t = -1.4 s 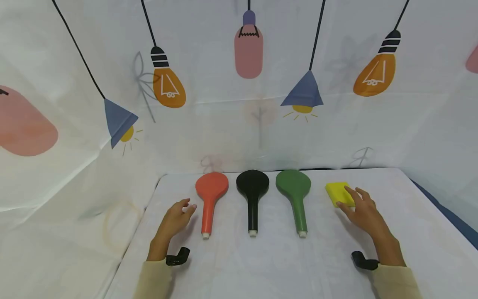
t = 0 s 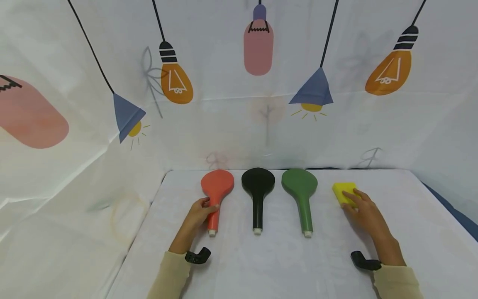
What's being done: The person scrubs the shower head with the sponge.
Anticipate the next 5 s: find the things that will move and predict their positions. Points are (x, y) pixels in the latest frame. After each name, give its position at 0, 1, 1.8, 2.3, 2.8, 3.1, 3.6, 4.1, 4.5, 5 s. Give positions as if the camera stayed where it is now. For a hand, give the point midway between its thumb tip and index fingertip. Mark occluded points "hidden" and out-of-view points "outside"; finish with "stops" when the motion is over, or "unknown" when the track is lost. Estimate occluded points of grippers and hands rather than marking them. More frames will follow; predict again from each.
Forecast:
coral-red shower head: (216, 193) (218, 196) (247, 198) (253, 201) (260, 207) (263, 209) (264, 209) (265, 208) (267, 210) (272, 215)
yellow sponge: (345, 193) (348, 185) (315, 179) (277, 196) (265, 210) (268, 213) (269, 211) (272, 206) (282, 197) (295, 188)
left hand: (212, 204) (215, 201) (244, 208) (251, 213) (257, 217) (260, 220) (260, 222) (260, 224) (263, 228) (263, 233)
right hand: (348, 201) (354, 188) (319, 188) (282, 210) (266, 227) (264, 229) (261, 227) (268, 221) (277, 211) (293, 199)

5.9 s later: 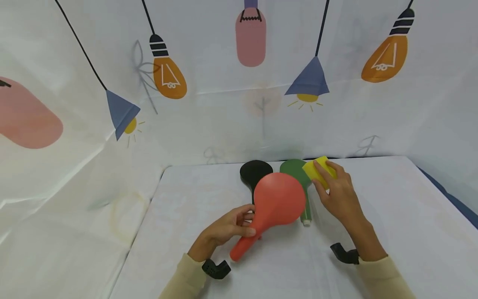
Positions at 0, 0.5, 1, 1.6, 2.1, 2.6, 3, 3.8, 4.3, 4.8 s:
yellow sponge: (319, 171) (288, 185) (258, 212) (259, 211) (265, 203) (275, 191) (285, 183) (306, 171) (313, 170) (259, 210)
right hand: (318, 174) (284, 193) (253, 228) (257, 227) (263, 220) (273, 203) (285, 194) (307, 179) (312, 178) (260, 226)

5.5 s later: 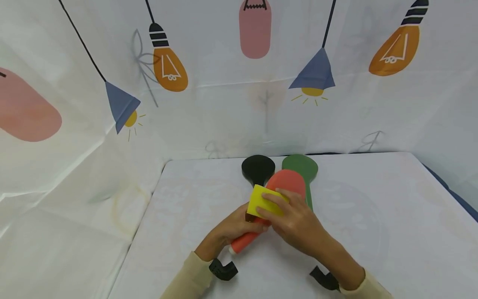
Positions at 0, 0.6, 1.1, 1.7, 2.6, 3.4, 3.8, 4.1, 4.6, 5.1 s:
coral-red shower head: (276, 203) (277, 206) (282, 209) (281, 210) (280, 208) (260, 183) (277, 199) (276, 198) (273, 193) (265, 187)
yellow sponge: (267, 203) (273, 195) (283, 185) (296, 176) (310, 171) (315, 172) (320, 169) (313, 172) (310, 172) (296, 178)
left hand: (271, 219) (271, 220) (272, 226) (272, 227) (269, 224) (254, 202) (263, 216) (263, 216) (263, 213) (262, 205)
right hand: (267, 220) (271, 210) (284, 198) (297, 188) (311, 180) (319, 172) (326, 168) (319, 171) (315, 171) (297, 183)

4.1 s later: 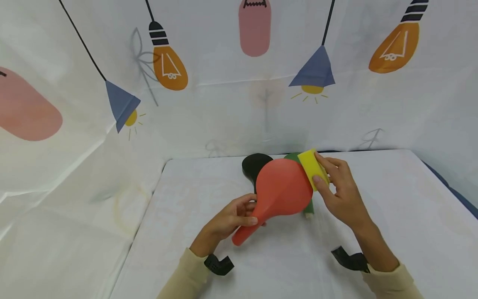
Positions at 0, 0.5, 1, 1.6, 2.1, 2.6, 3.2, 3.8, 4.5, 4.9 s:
coral-red shower head: (276, 196) (273, 191) (265, 185) (260, 183) (254, 179) (253, 178) (261, 183) (268, 193) (259, 182) (266, 181)
yellow sponge: (314, 169) (310, 169) (296, 176) (274, 192) (261, 213) (277, 222) (270, 209) (289, 191) (306, 176) (298, 191)
left hand: (263, 214) (263, 211) (262, 203) (258, 200) (254, 197) (254, 197) (260, 206) (267, 213) (266, 203) (269, 203)
right hand: (319, 168) (315, 169) (297, 181) (271, 202) (261, 225) (283, 231) (274, 228) (292, 210) (316, 170) (302, 181)

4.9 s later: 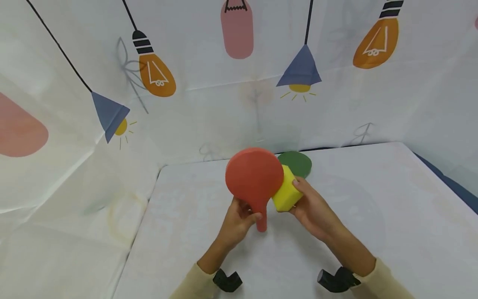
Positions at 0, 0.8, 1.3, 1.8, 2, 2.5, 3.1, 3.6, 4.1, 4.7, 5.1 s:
coral-red shower head: (255, 181) (259, 180) (265, 182) (270, 185) (271, 186) (269, 190) (271, 188) (274, 198) (269, 201) (270, 191) (269, 199)
yellow sponge: (287, 189) (310, 169) (300, 176) (305, 171) (306, 170) (308, 173) (320, 161) (308, 171) (299, 181) (307, 172) (299, 173)
left hand: (260, 203) (258, 202) (257, 203) (257, 206) (257, 206) (258, 204) (258, 206) (262, 214) (261, 215) (261, 211) (261, 208)
right hand: (290, 179) (317, 164) (304, 170) (312, 166) (312, 164) (314, 170) (328, 155) (313, 167) (301, 189) (313, 177) (302, 179)

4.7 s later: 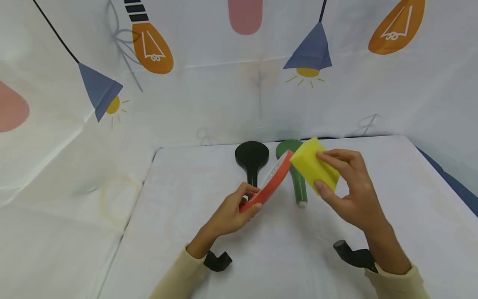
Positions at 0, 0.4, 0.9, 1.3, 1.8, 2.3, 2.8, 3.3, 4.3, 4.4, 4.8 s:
coral-red shower head: (271, 183) (270, 190) (267, 188) (262, 183) (260, 178) (255, 174) (252, 176) (253, 180) (256, 181) (255, 181) (252, 180)
yellow sponge: (314, 166) (304, 166) (301, 170) (288, 178) (268, 194) (263, 257) (278, 191) (289, 172) (272, 186) (272, 186) (265, 207)
left hand: (261, 202) (261, 199) (258, 199) (257, 199) (251, 196) (252, 186) (246, 179) (247, 180) (245, 177) stops
right hand: (320, 172) (307, 172) (298, 181) (286, 193) (268, 210) (265, 263) (279, 199) (289, 183) (270, 196) (270, 199) (268, 220)

